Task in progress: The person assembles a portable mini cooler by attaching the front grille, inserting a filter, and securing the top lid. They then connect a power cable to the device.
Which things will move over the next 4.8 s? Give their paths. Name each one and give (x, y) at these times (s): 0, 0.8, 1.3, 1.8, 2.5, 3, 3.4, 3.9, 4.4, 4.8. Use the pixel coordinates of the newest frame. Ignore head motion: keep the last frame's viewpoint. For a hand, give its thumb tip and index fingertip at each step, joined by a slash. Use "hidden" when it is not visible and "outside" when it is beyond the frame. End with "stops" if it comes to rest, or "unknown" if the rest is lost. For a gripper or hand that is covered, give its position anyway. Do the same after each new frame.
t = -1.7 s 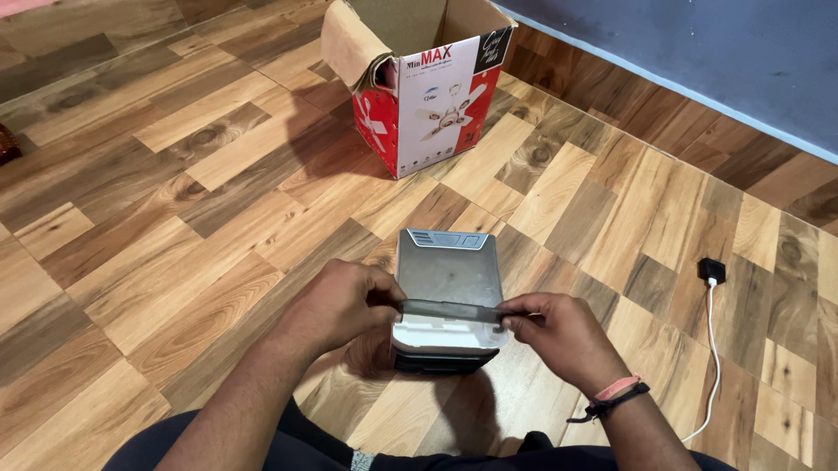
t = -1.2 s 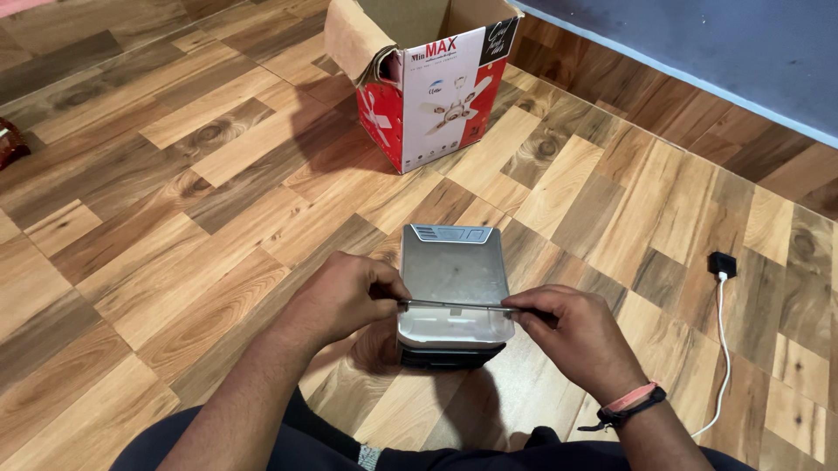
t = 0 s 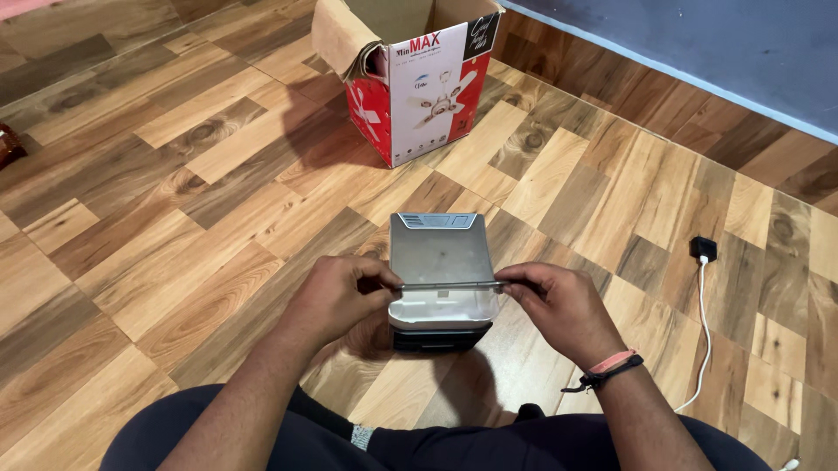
translucent grey lid flap: (448, 285) (459, 293) (462, 302) (466, 310) (457, 290) (457, 292) (459, 295) (447, 301) (439, 296) (435, 295)
left hand: (391, 298)/(397, 285) (411, 320)/(416, 303) (408, 334)/(415, 320) (417, 353)/(421, 338) (414, 331)/(423, 303) (438, 317)/(430, 310) (441, 324)/(436, 307) (410, 257)/(415, 248) (416, 292)/(395, 238) (416, 289)/(398, 233)
right hand: (508, 289)/(500, 276) (510, 285)/(504, 278) (507, 290)/(496, 280) (507, 288)/(498, 279) (502, 281)/(496, 268) (498, 278)/(492, 269) (491, 298)/(488, 259) (462, 297)/(459, 285) (463, 295)/(445, 287) (459, 295)/(444, 288)

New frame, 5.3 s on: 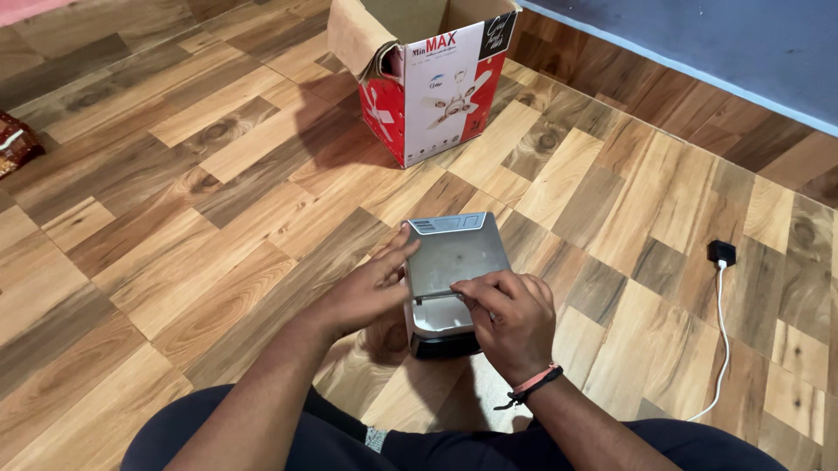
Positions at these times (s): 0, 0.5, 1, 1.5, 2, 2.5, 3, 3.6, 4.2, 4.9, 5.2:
grey and white mini cooler: (454, 273) (456, 273) (457, 274) (462, 274) (460, 273) (463, 274) (459, 274) (463, 266) (459, 254) (464, 255) (448, 244)
translucent grey lid flap: (448, 296) (443, 297) (442, 298) (442, 297) (434, 306) (433, 307) (448, 307) (461, 293) (476, 300) hidden hidden
white cable with black adapter: (727, 338) (727, 338) (727, 338) (727, 338) (727, 338) (727, 338) (727, 338) (727, 338) (729, 294) (617, 306) (597, 313)
left hand: (415, 287)/(422, 234) (410, 313)/(417, 240) (420, 302)/(405, 246) (412, 306)/(413, 254) (413, 305)/(413, 251) (408, 311)/(414, 256) (428, 298)/(419, 255) (441, 302)/(414, 219) (499, 313)/(487, 239) (467, 313)/(475, 230) (433, 295)/(466, 229)
right hand: (474, 298)/(456, 287) (464, 300)/(450, 293) (457, 298)/(448, 291) (450, 300)/(447, 288) (454, 314)/(438, 292) (440, 328)/(435, 298) (469, 326)/(462, 273) (485, 304)/(519, 256) (672, 325)/(705, 305) (708, 397)/(733, 384) (701, 402)/(739, 394)

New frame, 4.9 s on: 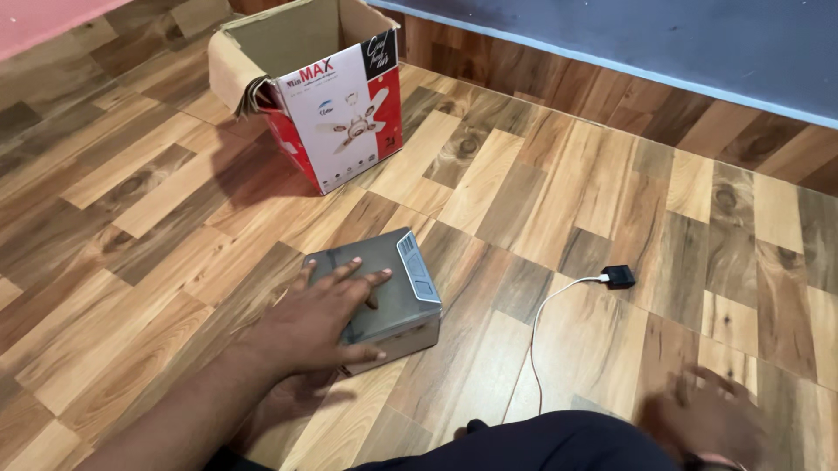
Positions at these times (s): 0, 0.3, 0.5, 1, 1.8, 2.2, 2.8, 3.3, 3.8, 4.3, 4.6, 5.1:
grey and white mini cooler: (376, 298) (359, 289) (355, 287) (328, 288) (318, 293) (301, 311) (282, 315) (285, 313) (305, 303) (334, 291) (341, 287) (331, 271)
translucent grey lid flap: hidden hidden hidden hidden hidden hidden hidden hidden hidden (312, 306) (315, 300) (315, 286)
white cable with black adapter: (536, 327) (527, 334) (536, 345) (485, 325) (507, 302) (477, 312) (429, 343) (415, 346) (454, 341) (456, 282) stops
left hand: (384, 360)/(388, 269) (351, 345)/(378, 270) (345, 331)/(374, 268) (352, 337)/(354, 227) (357, 288)/(324, 241) (310, 285)/(292, 245) (285, 277)/(270, 241) (299, 283)/(278, 244) (327, 274)/(296, 241) (315, 286)/(287, 260) (308, 276)/(296, 249) (337, 291)/(294, 231)
right hand: (669, 397)/(692, 380) (667, 404)/(701, 388) (595, 354)/(598, 345) (473, 242)/(467, 230) (399, 274)/(396, 261) (372, 285)/(370, 273) (317, 325)/(321, 316) (316, 333)/(321, 326) (361, 313)/(365, 305) (371, 295)/(389, 276) (398, 248)/(398, 231) (375, 272)/(399, 229)

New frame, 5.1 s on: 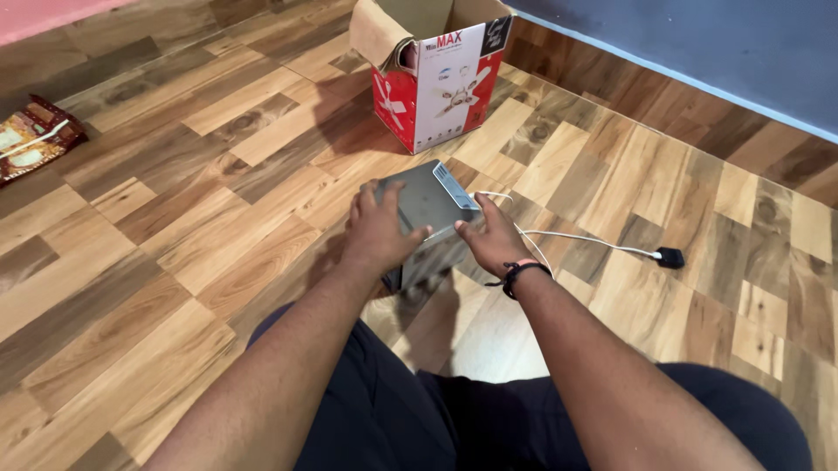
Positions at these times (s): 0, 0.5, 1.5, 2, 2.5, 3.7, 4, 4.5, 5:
grey and white mini cooler: (422, 220) (431, 225) (480, 209) (505, 210) (512, 201) (477, 69) (479, 37) outside (534, 12)
translucent grey lid flap: (400, 234) (402, 220) (450, 208) (472, 201) (480, 195) (438, 67) (437, 47) outside (471, 15)
white cable with black adapter: (540, 234) (540, 234) (540, 234) (564, 261) (574, 240) (582, 98) outside outside outside
left hand: (427, 235)/(397, 181) (406, 214)/(343, 209) (469, 195)/(449, 171) (494, 188)/(478, 172) (498, 177)/(489, 171) (452, 36)/(462, 40) (437, 15)/(441, 23) outside outside/(467, 31)
right hand: (458, 225)/(480, 193) (475, 222)/(501, 197) (537, 205)/(545, 197) (616, 246)/(639, 238) (614, 210)/(617, 200) (571, 66)/(559, 57) (607, 23)/(586, 17) outside (672, 2)/outside

